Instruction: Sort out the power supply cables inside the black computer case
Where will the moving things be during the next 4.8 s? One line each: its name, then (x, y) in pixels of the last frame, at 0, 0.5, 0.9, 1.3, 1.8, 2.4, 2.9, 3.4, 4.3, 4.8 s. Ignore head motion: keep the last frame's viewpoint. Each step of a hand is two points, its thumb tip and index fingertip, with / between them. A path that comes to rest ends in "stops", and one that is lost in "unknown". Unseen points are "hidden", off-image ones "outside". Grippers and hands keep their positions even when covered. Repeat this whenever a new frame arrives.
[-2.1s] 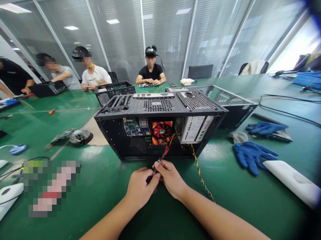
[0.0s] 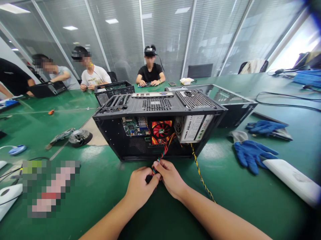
left hand: (157, 175)/(153, 183) (157, 175)/(153, 183) (157, 175)/(152, 182) (157, 175)/(152, 182) (155, 175)/(152, 181) (158, 174)/(155, 184) (158, 174)/(157, 182) (157, 176)/(154, 181) (158, 176)/(154, 182) (154, 166)/(159, 177)

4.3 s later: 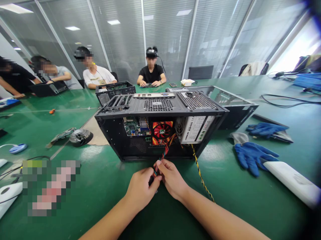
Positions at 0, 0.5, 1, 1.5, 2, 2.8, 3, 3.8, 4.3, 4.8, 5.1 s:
left hand: (159, 176)/(155, 183) (155, 167)/(160, 177) (158, 172)/(156, 181) (158, 169)/(156, 181) (158, 171)/(155, 182) (158, 171)/(155, 181) (157, 168)/(156, 179) (159, 173)/(157, 183) (156, 167)/(159, 177) (157, 169)/(160, 176) (159, 171)/(158, 181)

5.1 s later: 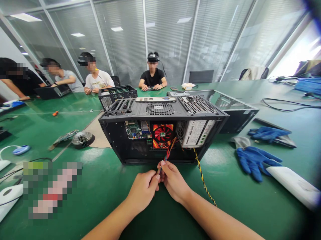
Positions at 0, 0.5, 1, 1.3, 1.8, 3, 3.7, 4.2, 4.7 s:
left hand: (161, 175)/(159, 185) (156, 169)/(156, 179) (157, 170)/(156, 180) (156, 170)/(157, 180) (157, 171)/(157, 182) (155, 172)/(157, 182) (157, 173)/(158, 183) (158, 174)/(157, 184) (157, 171)/(158, 181)
right hand: (162, 160)/(158, 168) (157, 165)/(157, 172) stops

